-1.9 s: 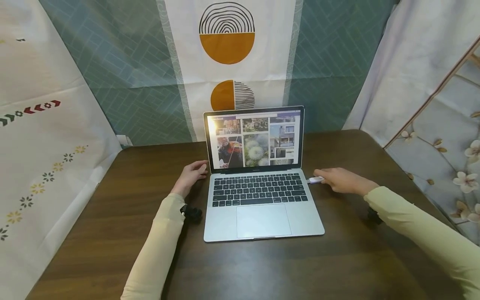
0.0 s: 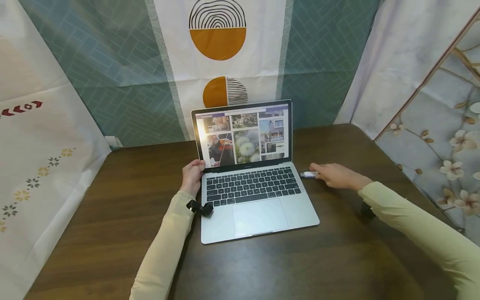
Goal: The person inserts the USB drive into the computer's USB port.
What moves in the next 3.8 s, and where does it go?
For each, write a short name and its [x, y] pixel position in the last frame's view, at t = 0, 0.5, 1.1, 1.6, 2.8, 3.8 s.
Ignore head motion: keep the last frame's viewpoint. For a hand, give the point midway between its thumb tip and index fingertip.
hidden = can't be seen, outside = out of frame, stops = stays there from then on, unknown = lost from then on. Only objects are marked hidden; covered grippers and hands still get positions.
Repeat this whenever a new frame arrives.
right hand: [312, 177] [310, 172] [310, 173] [309, 173] [304, 172] [307, 180]

